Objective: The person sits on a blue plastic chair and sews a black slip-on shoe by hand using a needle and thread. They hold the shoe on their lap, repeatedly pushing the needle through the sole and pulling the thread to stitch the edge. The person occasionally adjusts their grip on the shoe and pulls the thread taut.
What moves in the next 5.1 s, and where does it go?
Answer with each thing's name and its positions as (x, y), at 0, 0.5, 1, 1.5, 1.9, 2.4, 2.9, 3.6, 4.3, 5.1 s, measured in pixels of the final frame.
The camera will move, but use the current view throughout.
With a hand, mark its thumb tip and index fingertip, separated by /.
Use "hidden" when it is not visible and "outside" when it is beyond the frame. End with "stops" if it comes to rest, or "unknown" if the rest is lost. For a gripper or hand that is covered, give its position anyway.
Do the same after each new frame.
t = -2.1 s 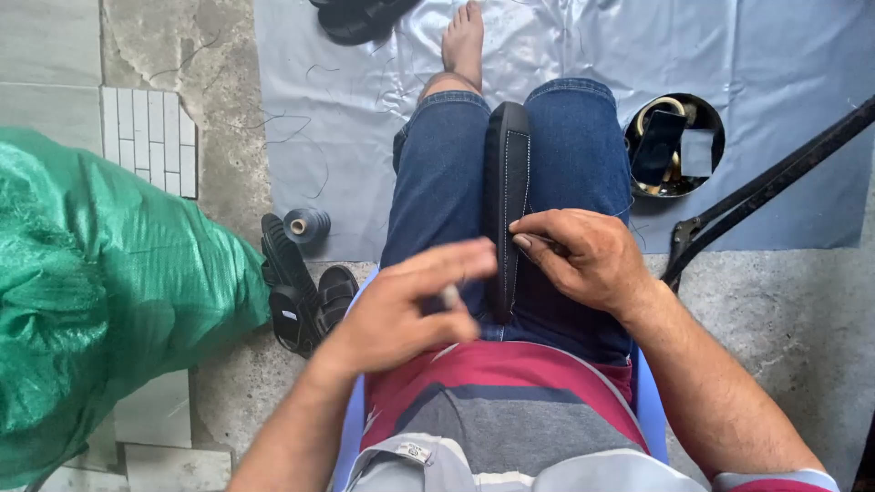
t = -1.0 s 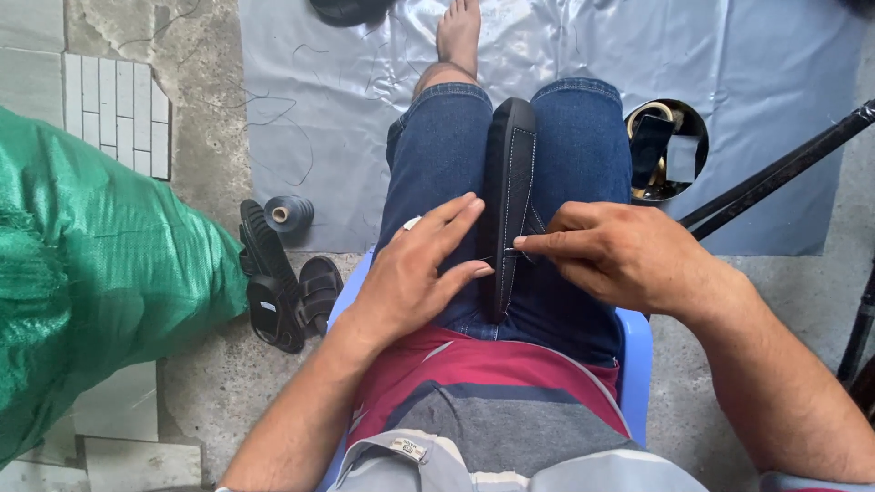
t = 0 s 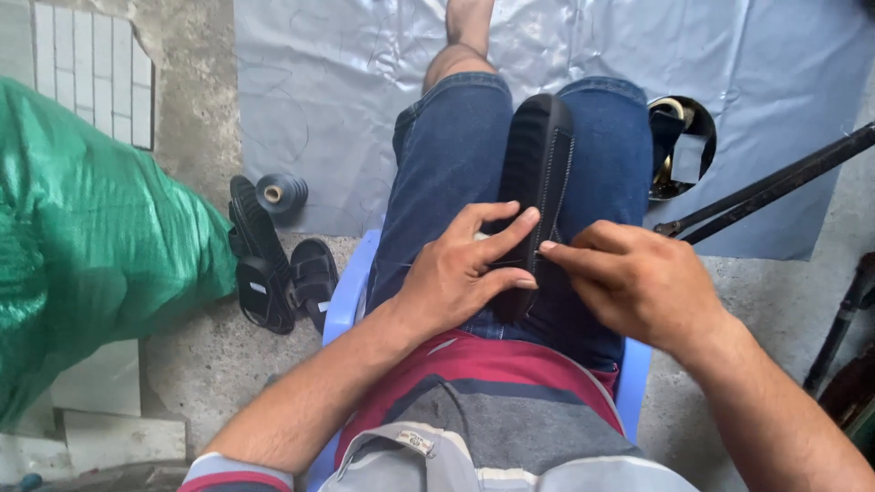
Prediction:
stitching awl needle: (543, 251) (545, 248) (543, 253) (542, 250) (608, 223) (625, 259) (603, 252) (574, 243) (573, 249) (547, 242)
gray sewing thread: (509, 258) (509, 258) (497, 274) (514, 253) (573, 243) (578, 252) (563, 270) (537, 265) (524, 257) (509, 249)
left hand: (529, 282)/(534, 218) (533, 278)/(534, 207) (457, 301)/(468, 298) (501, 269)/(511, 235) (500, 259)/(549, 229) (555, 260)/(560, 255) (526, 291)/(529, 285) (490, 282)/(503, 278) (494, 267)/(519, 248) (526, 274)/(534, 199)
right hand: (574, 264)/(544, 249) (558, 265)/(548, 252) (562, 269)/(546, 252) (556, 268)/(542, 249) (647, 266)/(610, 214) (602, 288)/(599, 191) (611, 252)/(612, 250) (551, 239)/(554, 230) (556, 233)/(552, 225) (590, 258)/(549, 238)

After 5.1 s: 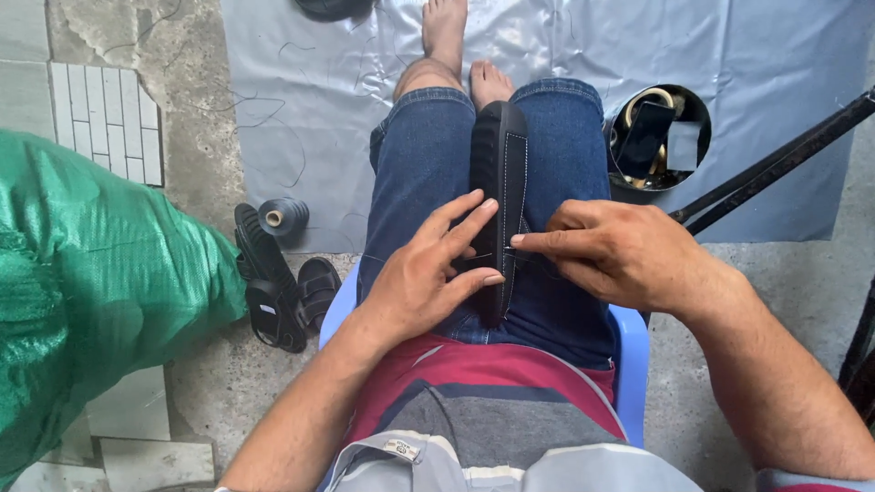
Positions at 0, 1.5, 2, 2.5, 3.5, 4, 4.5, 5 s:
stitching awl needle: (514, 246) (514, 244) (515, 244) (511, 243) hidden hidden (543, 235) (548, 254)
gray sewing thread: (479, 257) (479, 257) (472, 270) (487, 261) (519, 243) (528, 243) (511, 241) (563, 219)
left hand: (495, 280)/(492, 207) (503, 272)/(494, 200) (437, 301)/(444, 300) (476, 264)/(511, 225) (506, 268)/(513, 257) (469, 284)/(491, 265) (444, 392)/(467, 409) (468, 268)/(488, 243)
right hand: (557, 258)/(515, 242) (532, 257)/(517, 244) (537, 259)/(514, 241) (530, 257)/(511, 240) (531, 249)/(536, 260) (727, 162)/(704, 180) (521, 232)/(515, 223) (523, 240)/(520, 234)

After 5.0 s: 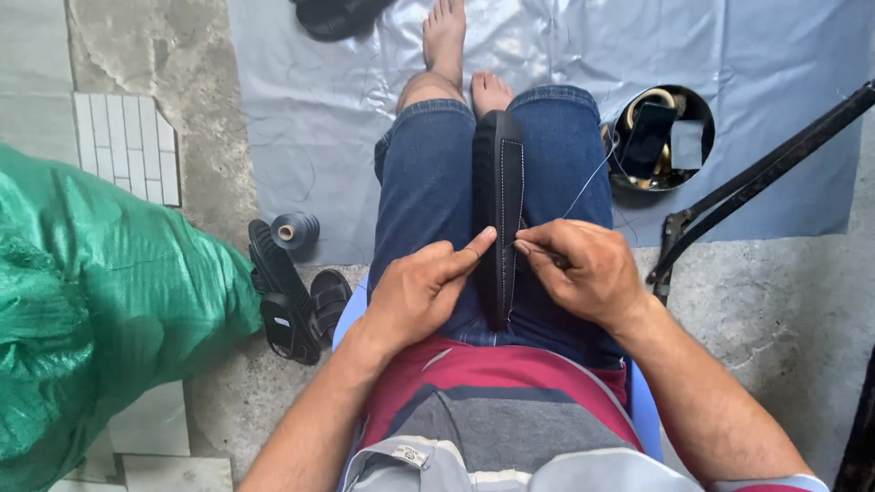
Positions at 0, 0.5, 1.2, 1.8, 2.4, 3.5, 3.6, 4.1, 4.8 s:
black slip-on shoe: (498, 219) (490, 218) (489, 245) (482, 241) (482, 235) (487, 229) stops
stitching awl needle: (548, 254) (543, 303) (541, 314) (502, 274) (496, 268) (502, 269) (505, 267) (511, 262) (510, 262)
gray sewing thread: (561, 219) (550, 267) (536, 256) (457, 285) (457, 285) hidden hidden (458, 283) (492, 276)
left hand: (470, 270)/(489, 245) (486, 298)/(468, 234) (489, 322)/(474, 262) (444, 295)/(440, 237) (478, 297)/(467, 231) (491, 295)/(478, 224) (497, 294)/(483, 224) (448, 295)/(454, 289) (467, 285)/(510, 235)
right hand: (523, 241)/(520, 236) (511, 293)/(509, 287) (515, 316)/(512, 312) (550, 288)/(506, 267) (540, 277)/(495, 260) (536, 282)/(510, 269) (535, 278)/(514, 268) (531, 273)/(513, 259) (538, 281)/(508, 259)

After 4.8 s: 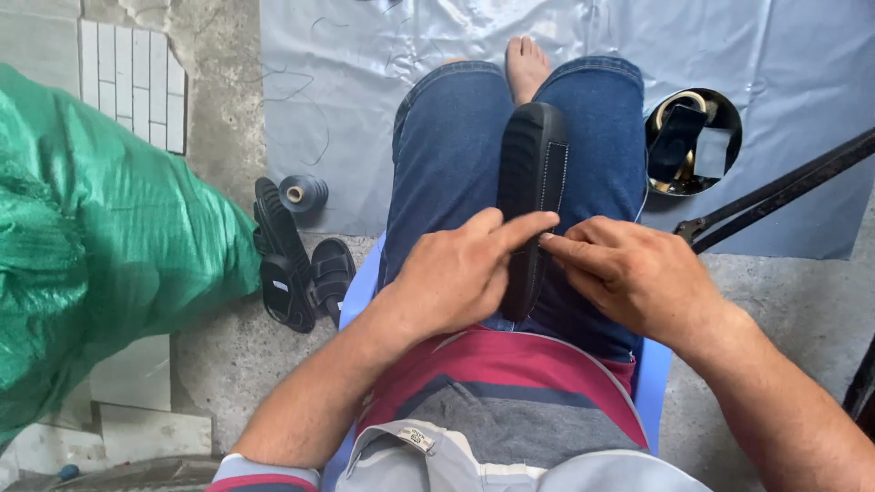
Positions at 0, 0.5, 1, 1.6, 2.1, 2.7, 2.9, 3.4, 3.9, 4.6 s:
stitching awl needle: (544, 243) (579, 238) hidden hidden (565, 243) (560, 254) (553, 241) stops
gray sewing thread: (540, 250) (572, 245) (545, 259) (546, 262) (543, 246) (516, 246) (507, 246) stops
left hand: (499, 262)/(551, 214) (547, 263)/(556, 226) (518, 283)/(530, 275) (480, 258)/(492, 242) (506, 298)/(513, 238) (470, 254)/(484, 234) (392, 197)/(382, 176) (522, 267)/(522, 187) (522, 268)/(522, 188) (537, 266)/(537, 189)
right hand: (570, 266)/(543, 240) (633, 277)/(583, 234) (545, 273)/(545, 269) (562, 247)/(558, 236) (549, 235)/(542, 226) (559, 266)/(549, 245) (586, 261)/(565, 236) (584, 252)/(547, 236) (585, 252)/(547, 234) (575, 257)/(556, 241)

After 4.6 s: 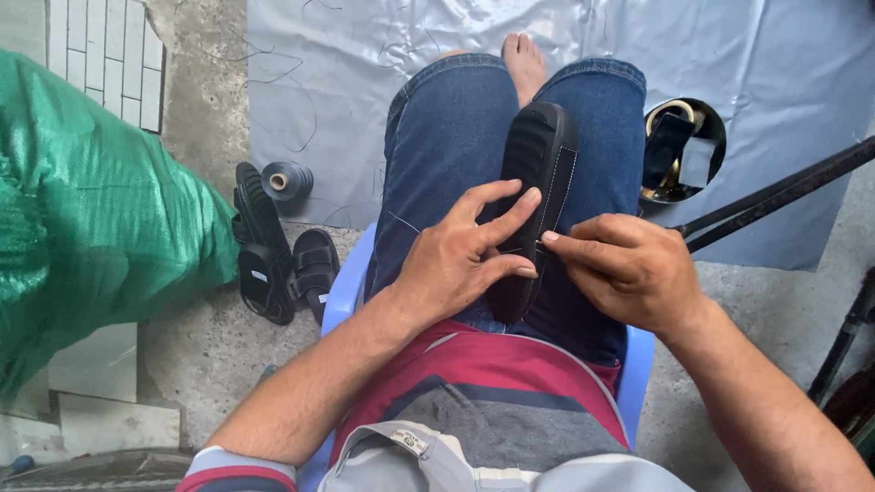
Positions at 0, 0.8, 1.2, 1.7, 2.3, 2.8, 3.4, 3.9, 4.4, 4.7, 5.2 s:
stitching awl needle: (544, 243) (546, 244) (540, 244) (539, 244) (536, 240) (536, 240) (537, 239) (587, 233) (584, 235) (670, 226) (835, 209)
gray sewing thread: (513, 250) (513, 250) (513, 250) (513, 250) (513, 250) (496, 268) (540, 258) (578, 251) (557, 244) (540, 248) (550, 262)
left hand: (533, 269)/(539, 191) (532, 275)/(536, 200) (525, 271)/(530, 198) (525, 271)/(532, 199) (529, 270)/(530, 189) (452, 300)/(461, 292) (498, 253)/(543, 213) (534, 270)/(546, 217) (541, 246)/(541, 242) (524, 267)/(530, 260) (507, 277)/(514, 272)
right hand: (570, 261)/(552, 244) (579, 256)/(546, 239) (580, 257)/(543, 238) (566, 252)/(541, 239) (552, 254)/(543, 241) (563, 259)/(541, 241) (556, 254)/(537, 239) (636, 271)/(592, 224) (566, 250)/(555, 204) (552, 244)/(561, 251) outside

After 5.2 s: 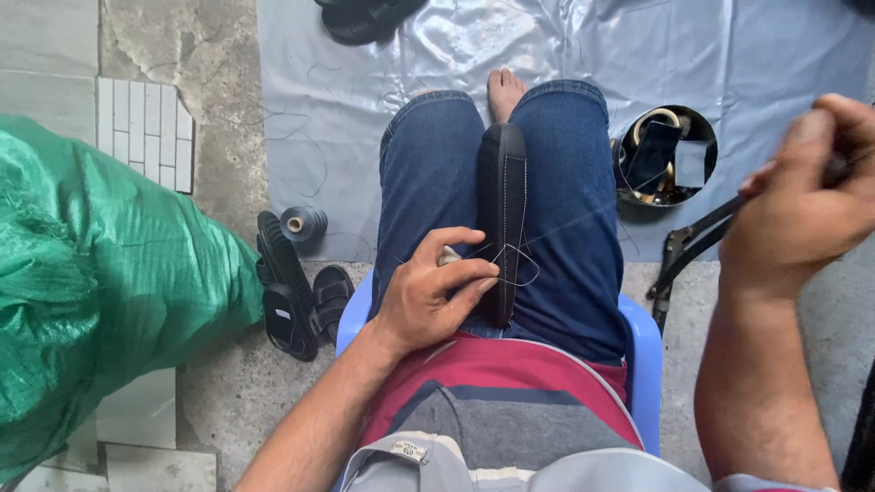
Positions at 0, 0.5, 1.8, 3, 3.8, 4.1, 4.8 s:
stitching awl needle: (772, 183) (540, 239) (563, 281) (517, 238) (517, 241) (523, 239) (515, 237)
gray sewing thread: (520, 260) (506, 258) (457, 255) (488, 248) (488, 248) (488, 248) (474, 262)
left hand: (487, 280)/(493, 274) (464, 267)/(475, 247) (357, 220)/(374, 228) (498, 267)/(494, 196) (506, 266)/(501, 204) (513, 264)/(506, 198) (434, 291)/(438, 292)
right hand: (811, 129)/(818, 109) (521, 233)/(513, 225) (558, 311)/(543, 266) (552, 246)/(515, 231) (540, 246)/(518, 236) (534, 241)/(525, 236) (536, 245)/(516, 234)

